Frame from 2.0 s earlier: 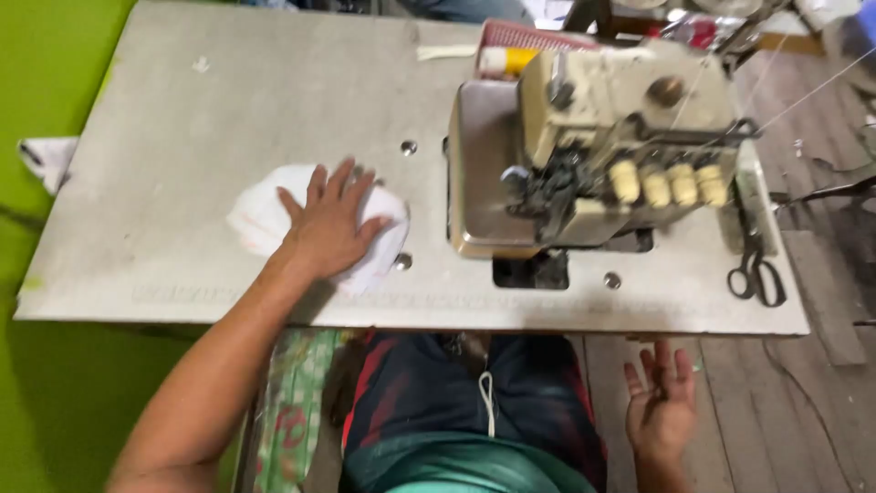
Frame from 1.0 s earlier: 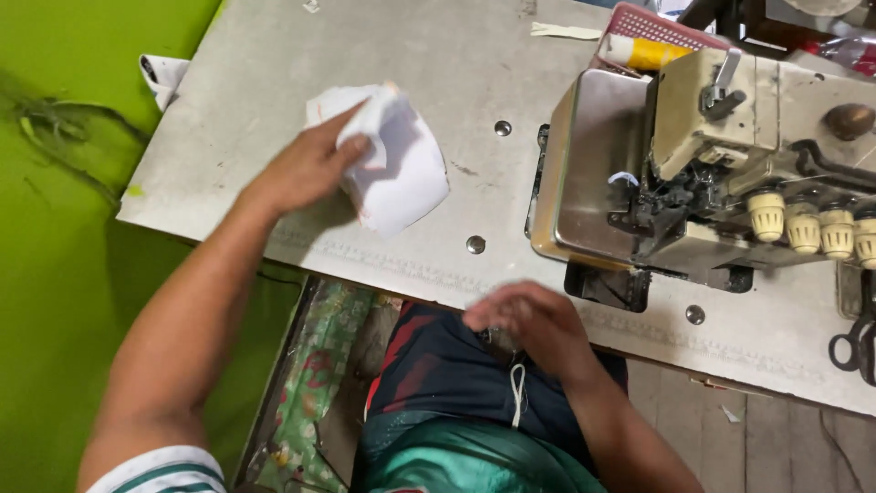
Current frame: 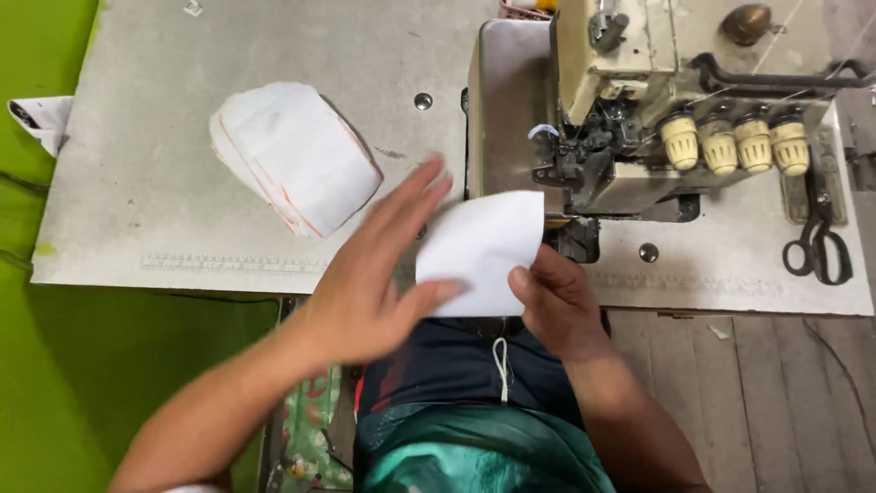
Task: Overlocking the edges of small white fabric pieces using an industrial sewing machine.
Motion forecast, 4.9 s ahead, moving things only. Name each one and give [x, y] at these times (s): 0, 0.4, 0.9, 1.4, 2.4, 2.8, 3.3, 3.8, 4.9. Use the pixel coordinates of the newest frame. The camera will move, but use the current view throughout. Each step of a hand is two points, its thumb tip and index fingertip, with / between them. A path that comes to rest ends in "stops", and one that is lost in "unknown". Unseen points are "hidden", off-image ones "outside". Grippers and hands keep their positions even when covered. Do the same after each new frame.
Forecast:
white fabric piece: [482, 252] [500, 255] [516, 259] [517, 263] [525, 253] [525, 252] [526, 251] [523, 249] [496, 332]
left hand: [460, 286]/[451, 181] [507, 201]/[505, 171] [530, 203]/[540, 197] [533, 230]/[549, 213] [547, 215]/[558, 187] [547, 217]/[558, 187] [547, 214]/[558, 189] [547, 218]/[559, 188] [525, 250]/[528, 245]
right hand: [517, 274]/[497, 245] [522, 288]/[500, 269] [538, 284]/[514, 281] [537, 293]/[511, 306] [556, 288]/[527, 300] [563, 295]/[527, 315] [561, 295]/[526, 315] [554, 294]/[523, 309] [589, 276]/[585, 270]

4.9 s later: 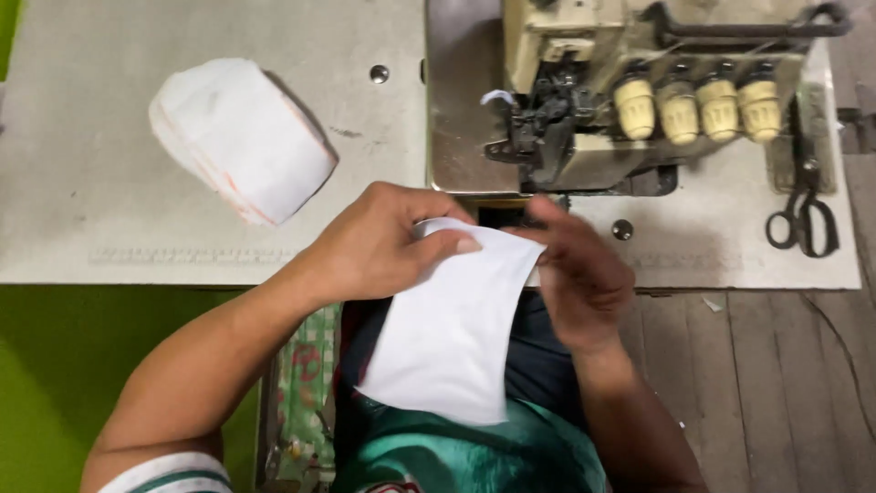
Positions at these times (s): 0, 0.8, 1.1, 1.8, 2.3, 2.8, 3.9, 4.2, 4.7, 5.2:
white fabric piece: [449, 323] [464, 253] [470, 255] [477, 243] [491, 269] [490, 248] [492, 232] [492, 230] [485, 180] [478, 149]
left hand: [473, 236]/[478, 230] [488, 208]/[505, 184] [494, 211]/[519, 182] [482, 215]/[523, 180] [443, 318]/[504, 307] [512, 226]/[525, 184] [489, 205]/[519, 166] [510, 228]/[521, 175] [501, 164]/[513, 108] [498, 236]/[512, 178]
right hand: [544, 261]/[540, 255] [478, 295]/[467, 298] [484, 304]/[474, 309] [503, 295]/[478, 283] [604, 317]/[563, 276] [495, 278]/[496, 294] [521, 281]/[484, 308] [522, 282]/[481, 311] [512, 231]/[520, 257] [522, 226]/[490, 282]

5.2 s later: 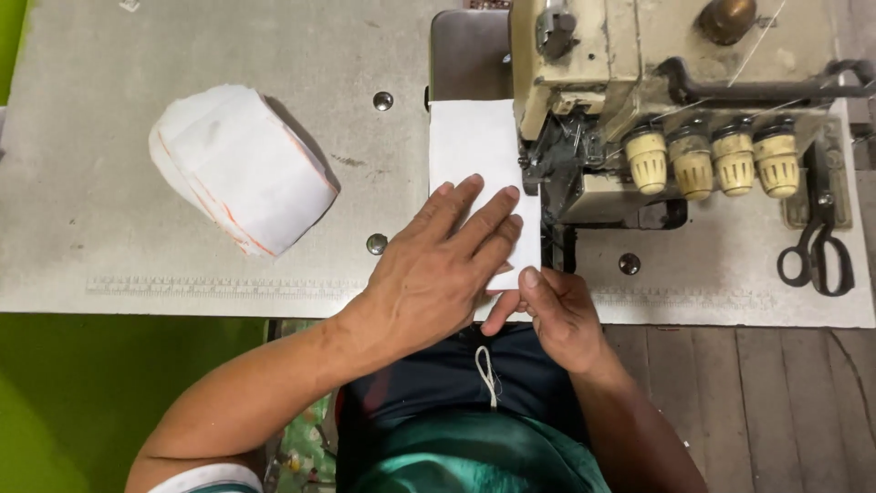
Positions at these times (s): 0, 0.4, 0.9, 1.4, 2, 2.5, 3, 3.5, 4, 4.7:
white fabric piece: [482, 189] [481, 145] [480, 133] [470, 80] stops
white fabric piece with orange marks: [246, 167] [246, 167] [246, 167] [246, 167] [271, 166] [262, 160] [468, 291] [483, 286] [484, 274] [488, 280]
left hand: [500, 278]/[516, 221] [509, 217]/[516, 173] [510, 214]/[517, 170] [508, 150]/[519, 109] [266, 136]/[247, 98] [252, 134]/[228, 106] [504, 218]/[534, 186] [487, 266]/[528, 234] [488, 253]/[526, 218] [483, 246]/[525, 219]
right hand: [525, 270]/[491, 323] [539, 259]/[509, 286] [532, 264]/[534, 221] [556, 286]/[539, 274] [529, 288]/[515, 275] [531, 285]/[513, 279] [500, 301]/[510, 328] [518, 308]/[496, 322] [523, 309]/[517, 342] [521, 337]/[488, 375]

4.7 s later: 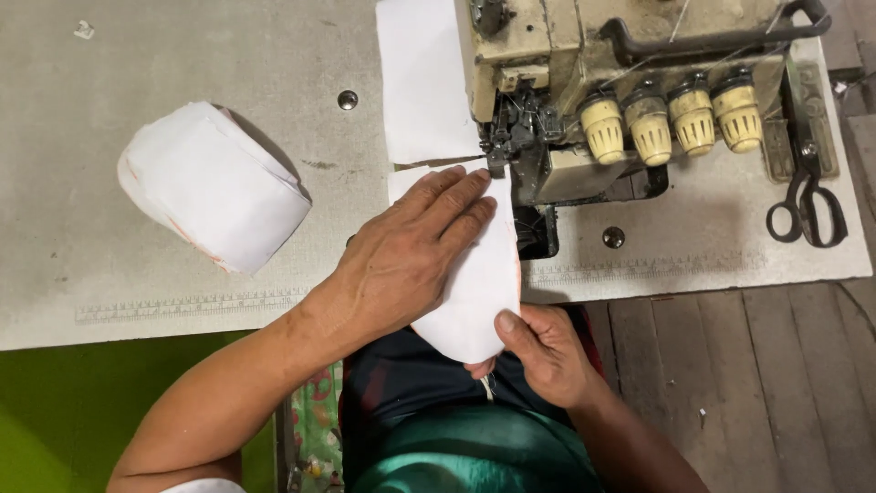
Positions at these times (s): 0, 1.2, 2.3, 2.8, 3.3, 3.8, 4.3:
white fabric piece with orange marks: [463, 266] [440, 163] [427, 75] stops
white fabric piece: [216, 185] [216, 185] [216, 185] [229, 191] [218, 195] [428, 284] [465, 269]
left hand: [452, 232]/[491, 199] [464, 243]/[493, 202] [442, 165]/[475, 148] [229, 166]/[188, 116] [188, 153]/[168, 147] [462, 233]/[480, 212] [463, 247]/[496, 211]
right hand: [498, 319]/[473, 360] [496, 245]/[480, 286] [519, 265]/[510, 237] [509, 274]/[499, 260] [509, 270]/[498, 258] [466, 301]/[467, 307] [498, 288]/[498, 302]

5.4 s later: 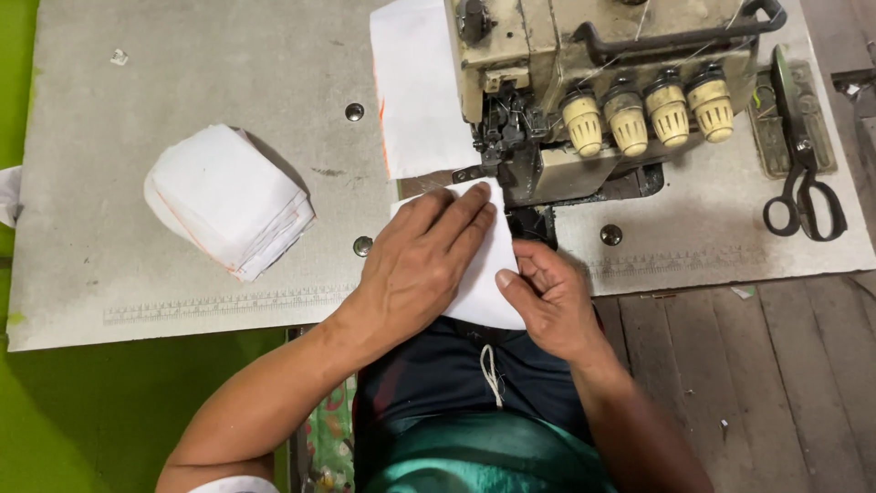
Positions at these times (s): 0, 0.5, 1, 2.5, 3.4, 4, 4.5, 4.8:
white fabric piece: [465, 257] [465, 254] [458, 250] [464, 217] [437, 148] [442, 143] [427, 83] [418, 82]
left hand: [464, 231]/[488, 204] [466, 243]/[487, 227] [454, 226]/[483, 209] [461, 186]/[476, 149] [472, 209]/[478, 167] [477, 208]/[478, 163] [474, 144]/[473, 107] [424, 117]/[427, 77]
right hand: [500, 276]/[495, 249] [499, 264]/[503, 195] [498, 276]/[521, 202] [493, 269]/[488, 311] [509, 234]/[489, 261] [517, 220]/[499, 222] [517, 227]/[506, 207] [524, 253]/[513, 241]

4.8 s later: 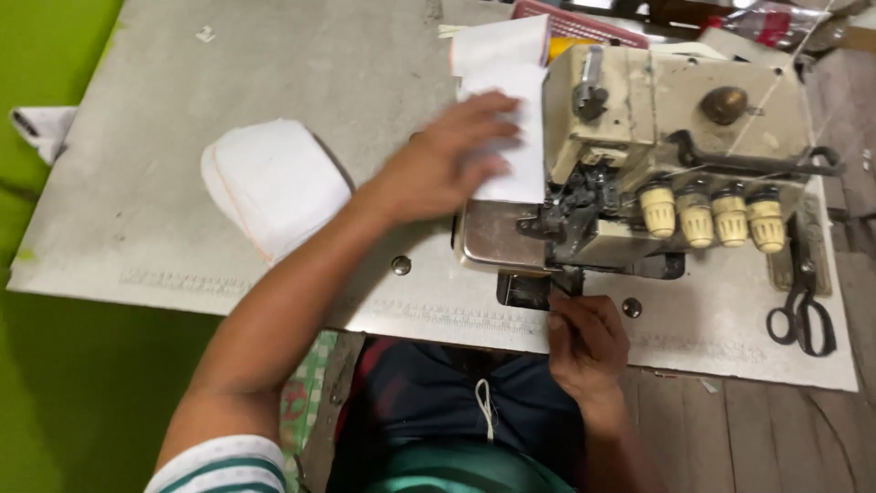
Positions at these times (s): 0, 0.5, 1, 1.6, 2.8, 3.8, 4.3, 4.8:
white fabric piece: [276, 183] [289, 191] [285, 169] [395, 201] [517, 296] [512, 248] [507, 218] [521, 217]
left hand: [509, 168]/[520, 134] [292, 178]/[276, 130] [270, 141]/[264, 97] [394, 224]/[416, 139] [510, 262]/[545, 242] [542, 247]/[542, 192] [503, 292]/[546, 263] [507, 267]/[542, 241]
right hand: [561, 309]/[554, 295] [547, 311]/[541, 301] [540, 310]/[533, 302] [534, 349]/[551, 299] [537, 350]/[522, 395] [536, 293]/[521, 339] [543, 284]/[522, 328] [567, 260]/[567, 277]

